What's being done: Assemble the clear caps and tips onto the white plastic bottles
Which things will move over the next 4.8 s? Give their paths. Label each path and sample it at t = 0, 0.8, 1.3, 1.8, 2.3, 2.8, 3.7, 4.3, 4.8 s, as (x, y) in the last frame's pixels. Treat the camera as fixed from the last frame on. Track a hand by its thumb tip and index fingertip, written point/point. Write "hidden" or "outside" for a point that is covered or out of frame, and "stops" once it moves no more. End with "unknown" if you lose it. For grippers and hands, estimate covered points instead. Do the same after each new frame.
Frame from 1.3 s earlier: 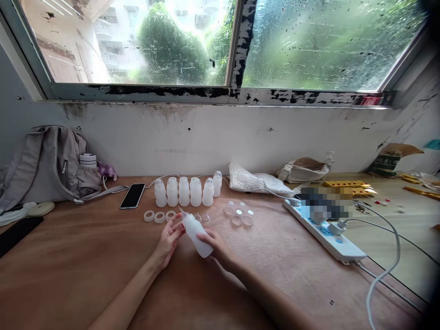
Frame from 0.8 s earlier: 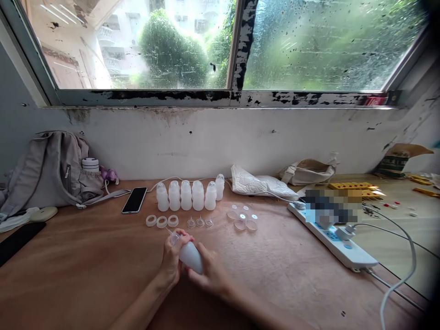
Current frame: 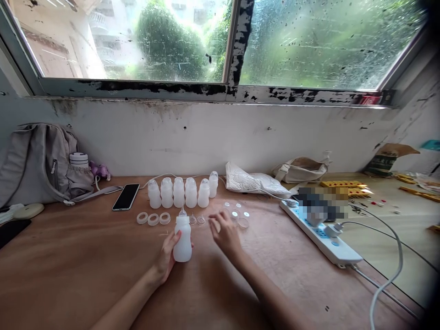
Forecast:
white plastic baby bottle with teat: (182, 240) (183, 245) (187, 251) (184, 250) (184, 251) (188, 253) (188, 246) (204, 186) (200, 180)
clear dome cap: (234, 217) (212, 218) (205, 228) (208, 243) (208, 247) (208, 250) (208, 239) (224, 182) (202, 169)
left hand: (181, 230)/(188, 232) (182, 230)/(187, 237) (189, 237)/(191, 240) (177, 229)/(181, 234) (173, 229)/(178, 241) (175, 236)/(178, 245) (171, 231)/(175, 240) (166, 226)/(169, 222) (165, 229)/(168, 221)
right hand: (211, 221)/(208, 220) (219, 211)/(217, 212) (207, 222)/(208, 226) (202, 229)/(201, 236) (206, 221)/(196, 238) (204, 226)/(198, 242) (206, 220)/(203, 231) (231, 180)/(230, 177) (200, 169)/(200, 166)

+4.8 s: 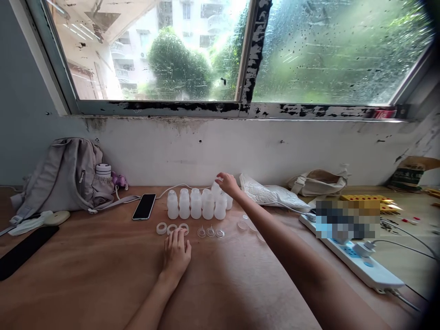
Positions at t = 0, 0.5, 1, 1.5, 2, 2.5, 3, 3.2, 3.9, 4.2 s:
white screw collar ring: (184, 228) (184, 228) (188, 235) (192, 239) (209, 240) (212, 240) (213, 242) (215, 243) (214, 242) (215, 246)
clear silicone teat: (220, 232) (220, 232) (220, 232) (220, 232) (222, 234) (219, 239) (215, 241) (216, 243) (215, 243) (216, 247)
left hand: (185, 241)/(189, 232) (185, 240)/(187, 227) (189, 241)/(190, 238) (195, 241)/(193, 228) (212, 247)/(209, 234) (214, 248)/(213, 234) (216, 251)/(216, 235) (216, 251)/(217, 235) (215, 245)/(213, 236) (218, 249)/(216, 242)
right hand: (217, 180)/(216, 177) (213, 183)/(214, 181) (216, 185)/(216, 184) (226, 226)/(221, 221) (225, 236)/(222, 234) (223, 243)/(217, 238) (224, 244)/(222, 238) (225, 240)/(223, 234) (218, 244)/(214, 239) (217, 244)/(215, 244)

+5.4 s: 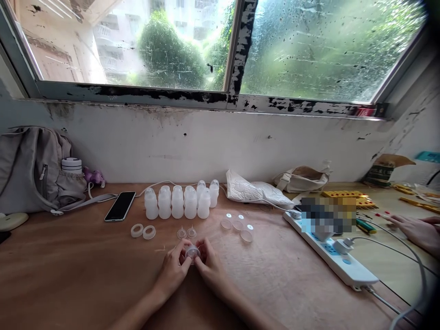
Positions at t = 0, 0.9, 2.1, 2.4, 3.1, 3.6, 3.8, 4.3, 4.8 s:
left hand: (191, 257)/(194, 250) (195, 251)/(194, 250) (193, 249)/(194, 247) (192, 249)/(191, 253) (192, 250)/(189, 256) (193, 252)/(188, 257) (192, 248)/(190, 251) (192, 247)/(193, 249) (186, 243)/(194, 245)
right hand: (195, 256)/(195, 252) (196, 248)/(194, 251) (196, 246)/(193, 245) (195, 248)/(192, 250) (192, 250)/(193, 255) (192, 252)/(196, 259) (193, 249)/(192, 250) (200, 242)/(193, 247) (195, 249)/(196, 258)

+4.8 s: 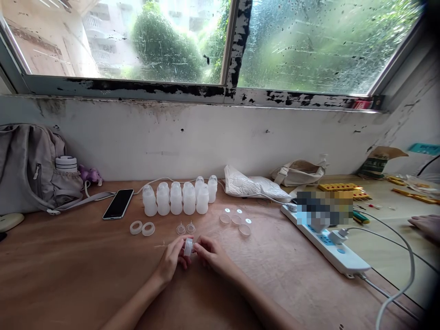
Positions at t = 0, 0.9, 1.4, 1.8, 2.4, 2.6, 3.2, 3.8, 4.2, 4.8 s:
white screw collar ring: (188, 247) (185, 252) (184, 249) (183, 249) (191, 246) (189, 245) (205, 234) (208, 231) stops
clear silicone teat: (192, 248) (188, 253) (188, 249) (187, 250) (196, 244) (194, 243) (210, 233) (213, 230) stops
white plastic baby bottle body: hidden hidden hidden hidden hidden hidden hidden (188, 183) (188, 182) (199, 202)
left hand: (185, 238)/(193, 239) (180, 241)/(188, 255) (182, 236)/(184, 252) (179, 238)/(180, 253) (194, 255)/(189, 238) (190, 253)/(187, 237) (183, 233)/(186, 226) (185, 185)/(190, 181) (186, 187)/(191, 182) (189, 198)/(197, 187)
right hand: (195, 243)/(195, 252) (191, 256)/(200, 267) (193, 248)/(199, 261) (191, 254)/(199, 266) (200, 238)/(202, 243) (199, 239)/(199, 242) (214, 223)/(216, 235) (214, 223)/(215, 227) (214, 222)/(215, 227) (217, 221)/(216, 226)

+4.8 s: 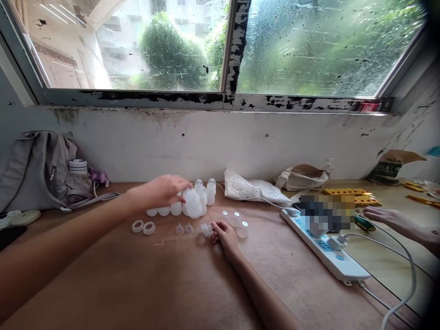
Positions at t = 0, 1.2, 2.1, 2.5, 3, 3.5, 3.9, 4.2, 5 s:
white screw collar ring: (206, 230) (201, 233) (197, 241) (198, 245) (196, 239) (195, 235) (194, 234) (194, 239) (203, 244)
clear silicone teat: (210, 229) (206, 230) (201, 238) (203, 242) (200, 235) (199, 232) (199, 230) (199, 233) (207, 240)
white plastic baby bottle body: (193, 204) (182, 247) (180, 249) (182, 251) (184, 257) (183, 252) (183, 250) (182, 260) (191, 258)
left hand: (185, 199)/(192, 189) (189, 249)/(184, 233) (187, 252)/(187, 238) (189, 256)/(190, 243) (187, 248)/(192, 245) (189, 248)/(191, 240) (191, 249)/(192, 239) (182, 240)/(197, 256) (198, 267)/(199, 257)
right hand: (213, 222)/(213, 227) (211, 224)/(209, 227) (203, 230)/(206, 236) (203, 230)/(214, 243) (197, 236)/(194, 233) (195, 236)/(195, 237) (195, 236)/(193, 235) (197, 238)/(187, 234) (193, 239)/(195, 242)

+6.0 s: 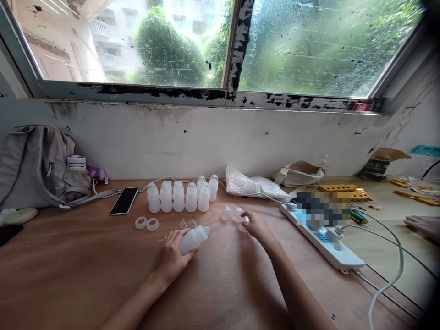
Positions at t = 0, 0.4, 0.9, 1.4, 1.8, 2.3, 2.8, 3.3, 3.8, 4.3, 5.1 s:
white screw collar ring: (202, 233) (198, 231) (198, 235) (205, 249) (207, 259) (207, 237) (194, 230) (194, 230) (191, 206) (188, 159) hidden
clear silicone teat: (207, 230) (203, 227) (204, 233) (213, 248) (214, 259) (213, 233) (195, 225) (194, 225) (188, 199) hidden hidden
white plastic baby bottle body: (190, 241) (186, 239) (185, 243) (190, 253) (193, 261) (194, 246) (193, 241) (195, 243) (194, 219) (188, 171) (191, 183)
clear dome cap: (244, 224) (210, 221) (204, 233) (214, 248) (214, 258) (213, 233) (195, 225) (194, 225) (190, 198) (187, 153) (190, 176)
left hand: (195, 248)/(191, 231) (190, 245)/(188, 227) (188, 251)/(190, 230) (191, 264)/(196, 240) (191, 273)/(197, 249) (195, 256)/(195, 236) (192, 247)/(191, 229) (193, 234)/(186, 215) (193, 196)/(192, 193) (192, 153)/(189, 153) (194, 177)/(192, 177)
right hand: (243, 221)/(241, 217) (216, 217)/(214, 217) (207, 226)/(207, 231) (208, 223)/(205, 241) (204, 228)/(202, 247) (214, 219)/(207, 225) (203, 232)/(196, 226) (207, 228)/(200, 226) (213, 224)/(207, 222) (212, 224)/(207, 222) (210, 226)/(206, 224)

